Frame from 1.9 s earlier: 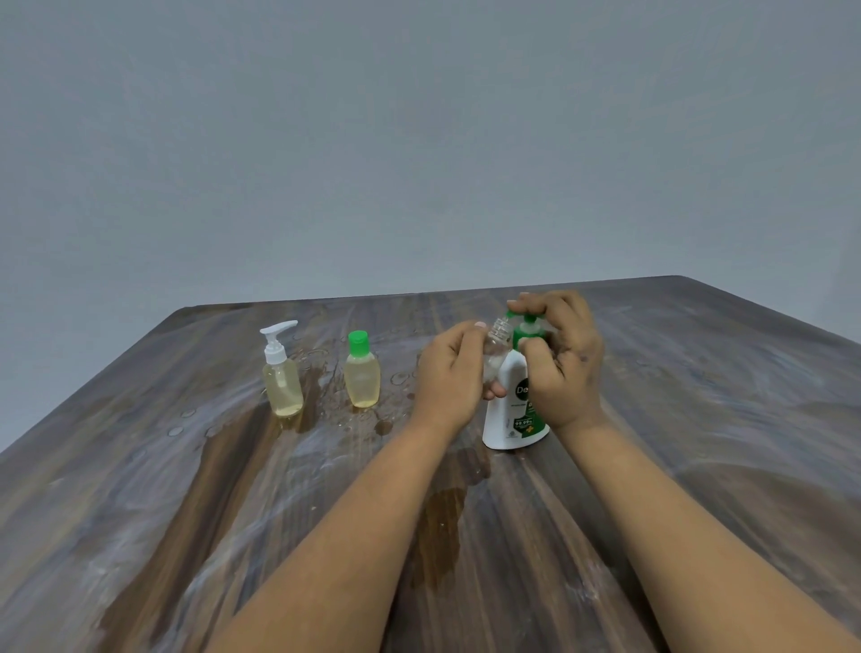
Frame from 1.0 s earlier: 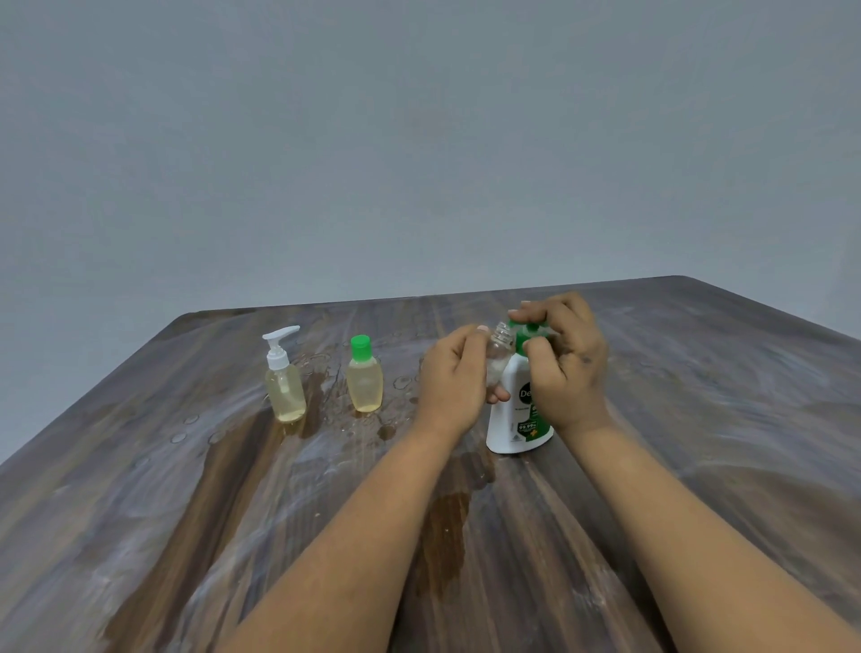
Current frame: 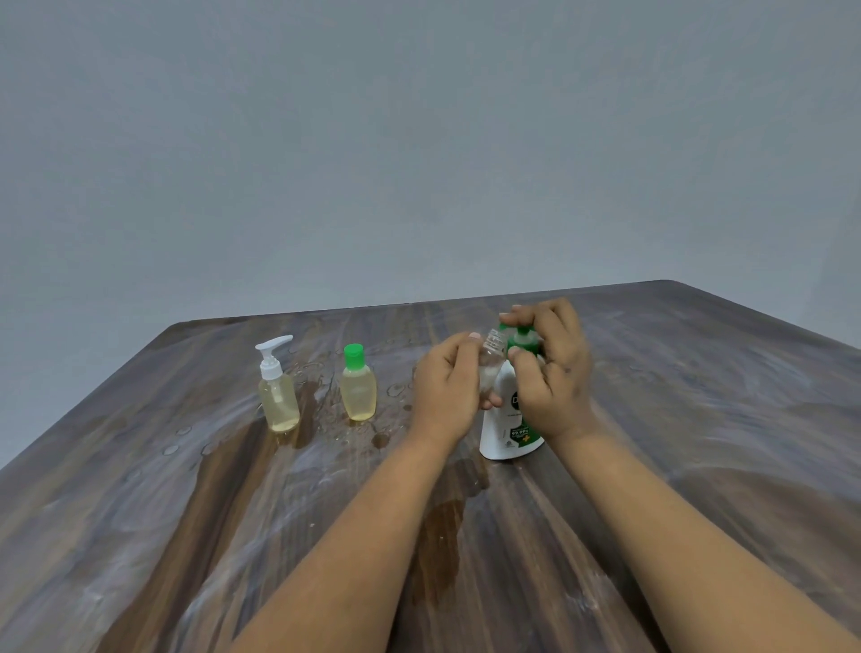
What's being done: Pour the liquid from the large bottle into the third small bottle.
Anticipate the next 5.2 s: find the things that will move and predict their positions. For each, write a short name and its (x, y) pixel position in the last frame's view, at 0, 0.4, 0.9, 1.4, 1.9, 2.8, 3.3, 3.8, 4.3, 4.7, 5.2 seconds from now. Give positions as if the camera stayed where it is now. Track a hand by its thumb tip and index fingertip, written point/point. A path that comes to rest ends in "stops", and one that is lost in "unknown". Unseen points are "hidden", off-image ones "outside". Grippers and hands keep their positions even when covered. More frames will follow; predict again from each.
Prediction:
right hand: (521, 343)/(503, 323) (522, 339)/(503, 325) (519, 340)/(505, 322) (523, 339)/(507, 317) (526, 335)/(505, 318) (525, 331)/(506, 318) stops

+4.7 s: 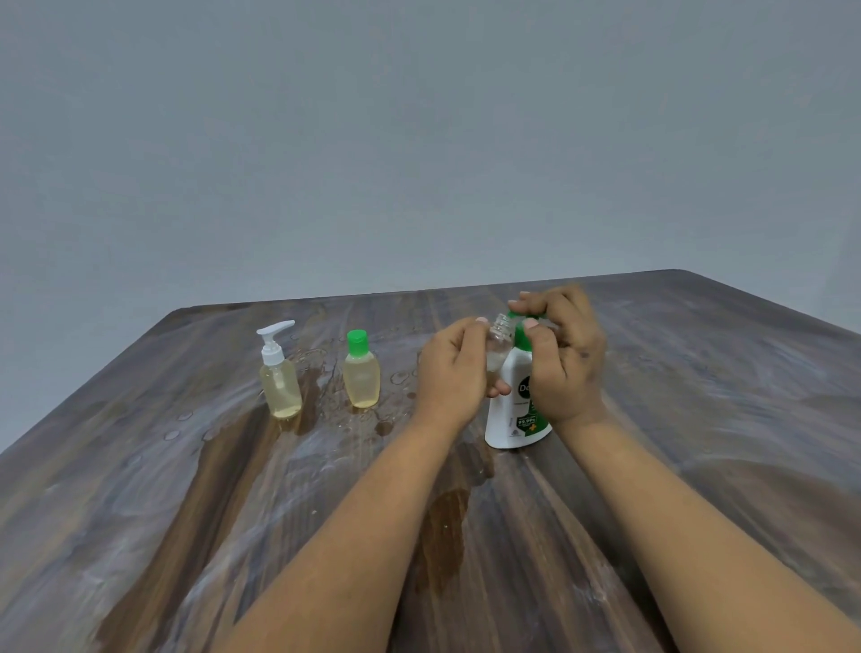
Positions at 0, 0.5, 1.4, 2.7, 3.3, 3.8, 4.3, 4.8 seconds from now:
right hand: (536, 317)/(513, 309) (534, 311)/(514, 312) (538, 308)/(514, 309) (544, 306)/(517, 304) (538, 301)/(512, 311) stops

